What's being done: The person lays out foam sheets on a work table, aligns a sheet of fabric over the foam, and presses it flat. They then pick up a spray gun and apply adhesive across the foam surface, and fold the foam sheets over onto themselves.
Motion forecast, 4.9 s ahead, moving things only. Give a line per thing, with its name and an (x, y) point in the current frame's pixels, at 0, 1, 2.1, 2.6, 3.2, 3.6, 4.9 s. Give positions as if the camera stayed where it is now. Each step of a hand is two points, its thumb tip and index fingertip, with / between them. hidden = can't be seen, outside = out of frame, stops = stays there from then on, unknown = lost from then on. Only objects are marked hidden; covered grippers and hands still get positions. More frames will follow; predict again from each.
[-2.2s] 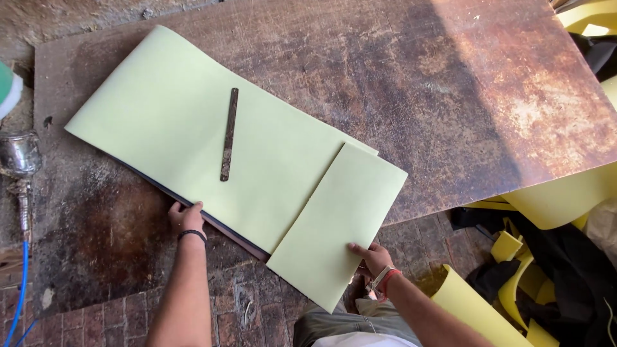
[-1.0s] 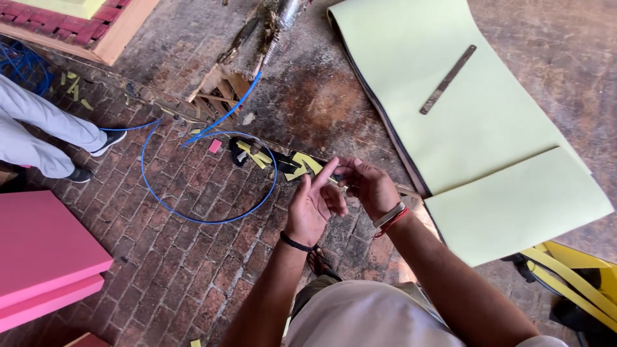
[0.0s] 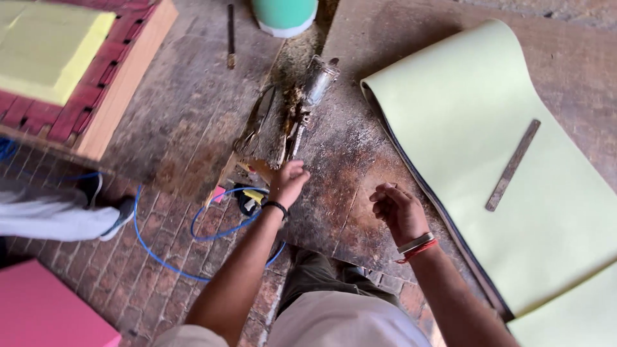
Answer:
long pale green foam sheet with dark backing: (511, 183) (511, 183) (511, 183) (500, 185) (489, 182) (490, 181) (483, 187)
glue-crusted metal spray gun with blue hose: (308, 101) (503, 224) outside outside outside outside outside
left hand: (309, 171)/(302, 161) (404, 266)/(410, 251) (509, 328)/(557, 317) (498, 281)/(504, 264) (489, 281)/(493, 267) (490, 284)/(492, 267) (442, 307)/(459, 292)
right hand: (388, 186)/(379, 191) (395, 248)/(440, 236) outside outside outside outside outside

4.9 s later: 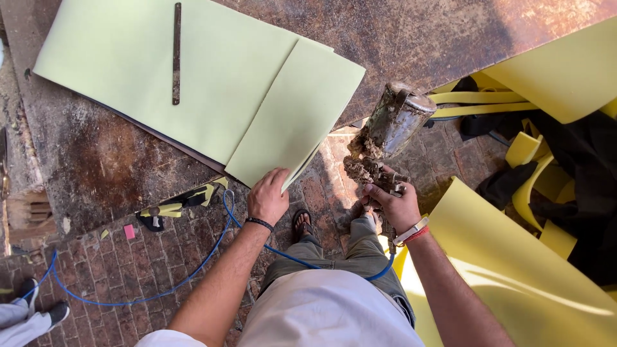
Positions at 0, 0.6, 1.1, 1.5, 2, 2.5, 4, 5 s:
long pale green foam sheet with dark backing: (198, 82) (197, 78) (198, 75) (199, 72) (196, 74) (197, 81) (190, 72) (190, 72)
glue-crusted metal spray gun with blue hose: (384, 143) (363, 180) (356, 205) (344, 213) (386, 186) (407, 124) (23, 130) (41, 123)
left hand: (283, 189)/(285, 169) (289, 194)/(291, 172) (297, 179)/(302, 165) (298, 179)/(304, 164) (295, 182)/(300, 167) (287, 199)/(294, 179) (122, 170)/(110, 163) (118, 154)/(111, 149)
right hand: (370, 186)/(374, 167) (358, 205)/(371, 184) (350, 221)/(358, 208) (342, 229)/(356, 209) (368, 199)/(389, 181) (388, 154)/(397, 139) (136, 171)/(135, 156) (187, 187)/(198, 178)

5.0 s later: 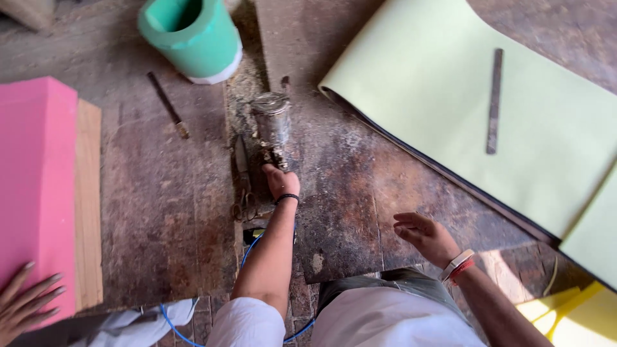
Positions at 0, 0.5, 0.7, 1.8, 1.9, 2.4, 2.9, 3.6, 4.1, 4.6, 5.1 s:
long pale green foam sheet with dark backing: (487, 125) (487, 125) (487, 125) (483, 115) (475, 114) (445, 114) (436, 126) (455, 118) (438, 126) (455, 123) (444, 116)
left hand: (283, 173)/(272, 165) (358, 196)/(355, 179) (445, 209)/(445, 191) (472, 133)/(460, 134) (463, 135)/(450, 137) (431, 158)/(413, 162) (442, 164)/(427, 148) (510, 176)/(517, 160) (424, 161)/(409, 155) (451, 161)/(440, 161) (431, 177)/(421, 169)
right hand: (397, 230)/(395, 219) (477, 252)/(475, 246) (498, 266)/(503, 264) (497, 249)/(525, 212) (491, 250)/(512, 210) (483, 234)/(504, 198) (490, 173)/(520, 150) (530, 162)/(526, 148) (534, 155)/(524, 145) (508, 171)/(518, 150) (453, 200)/(488, 177)

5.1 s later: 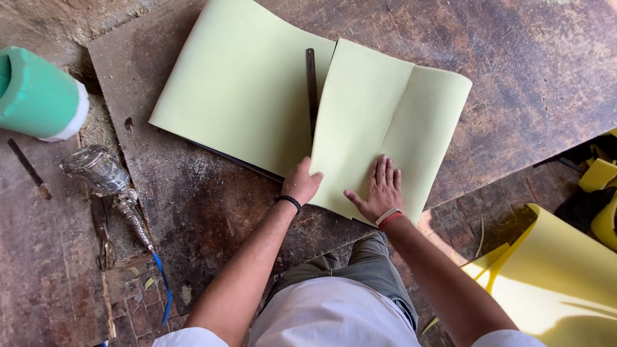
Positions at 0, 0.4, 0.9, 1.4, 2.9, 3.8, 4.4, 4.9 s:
long pale green foam sheet with dark backing: (310, 116) (312, 115) (310, 122) (357, 111) (335, 126) outside (390, 104) (366, 129)
left hand: (320, 174)/(313, 168) (311, 175)/(305, 166) (278, 164)/(251, 170) (345, 164)/(339, 165) (383, 142)/(371, 147) outside (230, 192)/(220, 189) (194, 234)/(175, 229)
right hand: (348, 191)/(379, 161) (405, 187)/(438, 174) (420, 168)/(422, 170) (494, 113)/(508, 105) (446, 213)/(446, 202) unknown

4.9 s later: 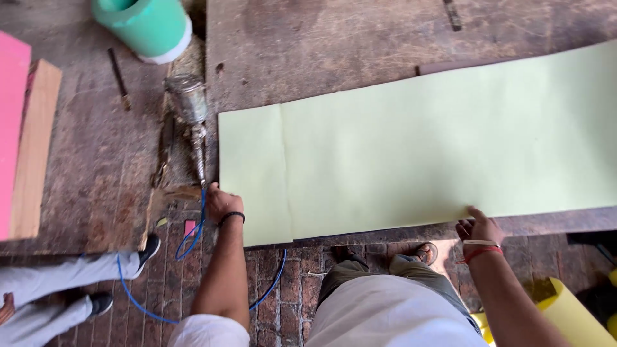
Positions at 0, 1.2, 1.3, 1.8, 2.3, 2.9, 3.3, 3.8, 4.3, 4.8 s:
long pale green foam sheet with dark backing: (424, 149) (396, 144) (388, 140) (377, 150) (431, 131) (473, 142) (404, 159) (408, 156) (408, 166) (401, 140)
left hand: (228, 192)/(213, 181) (369, 212)/(375, 196) (392, 218)/(390, 195) (489, 147)/(469, 125) (513, 155)/(493, 132) (516, 202)/(500, 178) (502, 204)/(484, 180) (500, 206)/(484, 183) (500, 224)/(490, 203) (442, 228)/(424, 214)
right hand: (470, 205)/(470, 210) outside outside (531, 192)/(517, 176) outside outside outside outside outside (531, 191)/(525, 176)

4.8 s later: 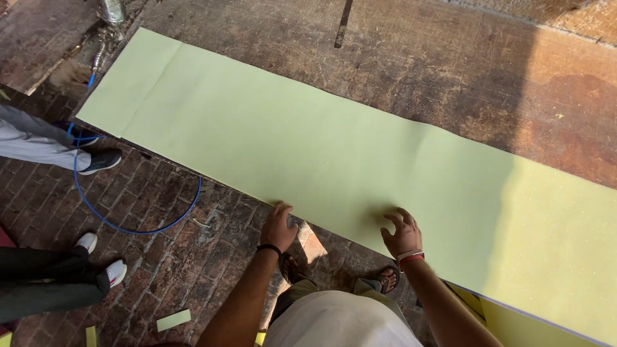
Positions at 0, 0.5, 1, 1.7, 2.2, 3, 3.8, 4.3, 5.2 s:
long pale green foam sheet with dark backing: (347, 169) (347, 169) (347, 169) (347, 169) (248, 130) (248, 134) (242, 139) stops
glue-crusted metal spray gun with blue hose: (109, 21) (109, 21) (109, 21) (109, 21) (109, 21) (109, 21) (133, 30) (89, 19) (185, 49)
left hand: (296, 225)/(289, 207) (226, 221)/(224, 214) (183, 196)/(181, 193) (153, 153)/(154, 160) (158, 138)/(146, 125) (140, 139)/(132, 131) (174, 89)/(173, 88) (166, 128)/(163, 104) (129, 186)/(128, 182)
right hand: (383, 230)/(386, 216) (332, 184)/(346, 162) (273, 134)/(288, 114) (269, 154)/(283, 136) (231, 171)/(247, 160) (212, 160)/(215, 153) (181, 149)/(186, 145) (157, 105)/(189, 93) (231, 100)/(238, 102)

